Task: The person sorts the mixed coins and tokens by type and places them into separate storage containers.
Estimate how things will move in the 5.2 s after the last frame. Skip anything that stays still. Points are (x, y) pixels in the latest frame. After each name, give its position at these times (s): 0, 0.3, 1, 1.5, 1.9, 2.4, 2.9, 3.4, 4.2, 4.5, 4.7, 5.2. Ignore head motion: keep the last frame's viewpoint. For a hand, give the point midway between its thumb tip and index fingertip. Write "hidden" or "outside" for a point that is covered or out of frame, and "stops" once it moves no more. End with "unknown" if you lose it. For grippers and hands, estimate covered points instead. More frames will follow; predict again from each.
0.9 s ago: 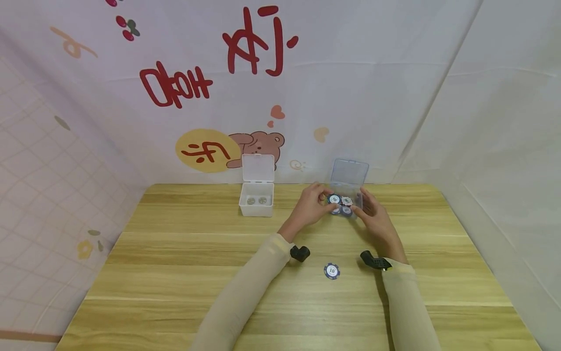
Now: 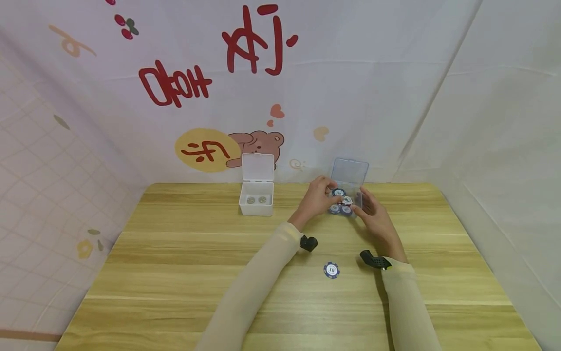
left hand: (342, 193) (341, 190) (333, 189) (326, 195) (328, 204) (331, 219) (331, 236) (333, 254) (337, 273) stops

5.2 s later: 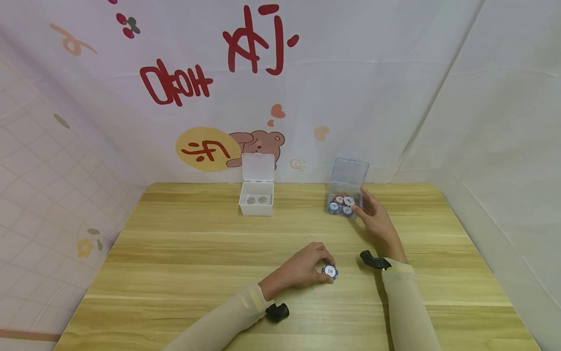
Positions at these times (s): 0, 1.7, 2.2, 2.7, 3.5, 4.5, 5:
blue poker chip marked 10: (330, 271) (331, 250) (332, 241) (335, 231) (338, 216) (338, 200) (339, 193)
left hand: (335, 276) (336, 252) (337, 244) (340, 233) (343, 217) (343, 201) (344, 194)

